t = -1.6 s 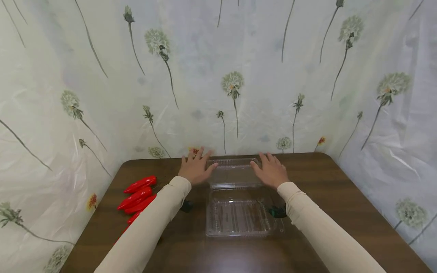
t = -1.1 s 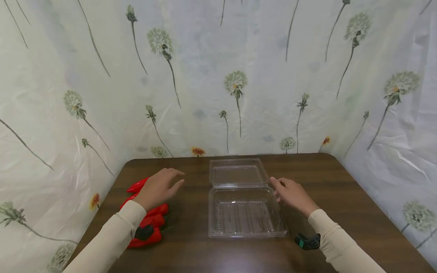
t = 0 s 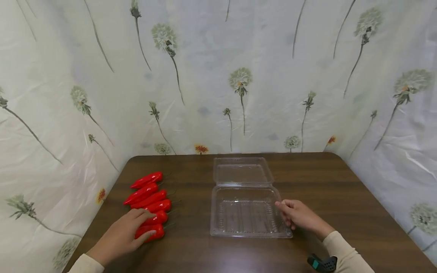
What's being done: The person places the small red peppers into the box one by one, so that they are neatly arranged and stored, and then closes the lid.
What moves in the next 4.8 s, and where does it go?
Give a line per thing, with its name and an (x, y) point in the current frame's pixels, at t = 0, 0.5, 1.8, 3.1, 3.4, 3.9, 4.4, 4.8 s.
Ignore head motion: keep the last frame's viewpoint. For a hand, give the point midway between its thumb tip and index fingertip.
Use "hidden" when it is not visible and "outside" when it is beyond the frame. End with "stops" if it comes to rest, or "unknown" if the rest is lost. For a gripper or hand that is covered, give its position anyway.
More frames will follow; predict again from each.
red pepper: (148, 234) (148, 234) (154, 233) (221, 202) (235, 200) (249, 199) (250, 199) (249, 204)
left hand: (166, 221) (165, 229) (173, 230) (235, 203) (249, 200) (262, 199) (262, 199) (259, 204)

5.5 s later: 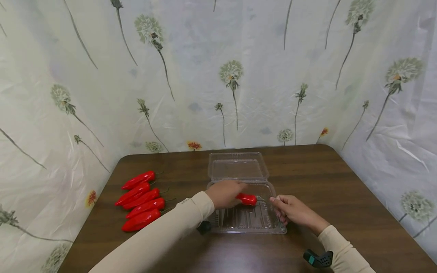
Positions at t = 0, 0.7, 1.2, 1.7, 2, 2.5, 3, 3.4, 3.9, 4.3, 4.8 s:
red pepper: (142, 221) (142, 221) (142, 221) (142, 221) (143, 220) (144, 222) (156, 219) (169, 216) (189, 206) (210, 201) (237, 201)
left hand: (251, 194) (206, 188) (182, 202) (169, 210) (163, 216) (165, 217) (178, 214) (190, 211) (210, 204) (228, 200) (251, 201)

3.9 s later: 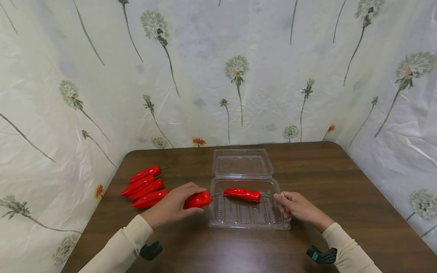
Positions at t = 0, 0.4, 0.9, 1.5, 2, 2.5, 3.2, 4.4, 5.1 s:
red pepper: (194, 202) (214, 197) (241, 197) (247, 201) (248, 204) (247, 205) (245, 205) stops
left hand: (214, 199) (233, 196) (255, 198) (262, 202) (263, 204) (261, 202) (258, 200) (220, 191) (190, 195)

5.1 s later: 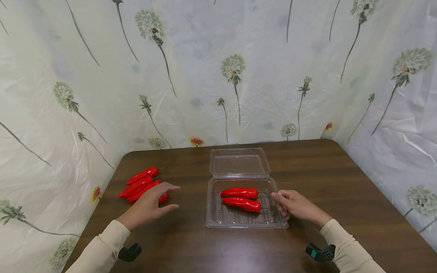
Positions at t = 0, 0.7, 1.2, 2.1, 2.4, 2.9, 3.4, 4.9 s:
red pepper: (151, 200) (151, 200) (154, 203) (158, 203) (165, 201) (181, 198) (198, 195) (246, 211)
left hand: (189, 196) (166, 198) (170, 201) (178, 200) (185, 198) (200, 196) (216, 193) (260, 210)

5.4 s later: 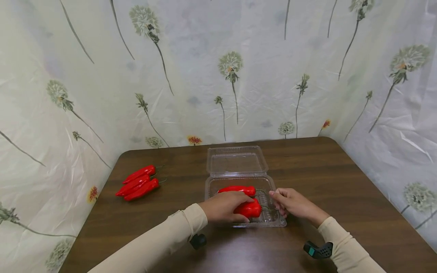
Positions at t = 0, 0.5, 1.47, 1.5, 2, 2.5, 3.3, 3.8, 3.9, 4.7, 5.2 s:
red pepper: (142, 190) (142, 190) (142, 190) (142, 190) (142, 190) (142, 190) (146, 191) (151, 193) (153, 192) (180, 185) (210, 182)
left hand: (259, 209) (257, 211) (233, 190) (231, 189) (191, 178) (167, 180) (165, 187) (170, 190) (173, 189) (198, 183) (226, 181)

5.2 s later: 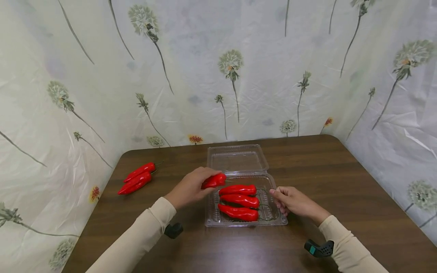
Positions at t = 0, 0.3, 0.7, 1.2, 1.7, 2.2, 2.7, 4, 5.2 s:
red pepper: (210, 182) (228, 184) (237, 187) (243, 185) (242, 184) (241, 185) (239, 183) stops
left hand: (227, 180) (243, 184) (253, 186) (258, 185) (257, 184) (254, 184) (250, 183) (174, 172) (157, 180)

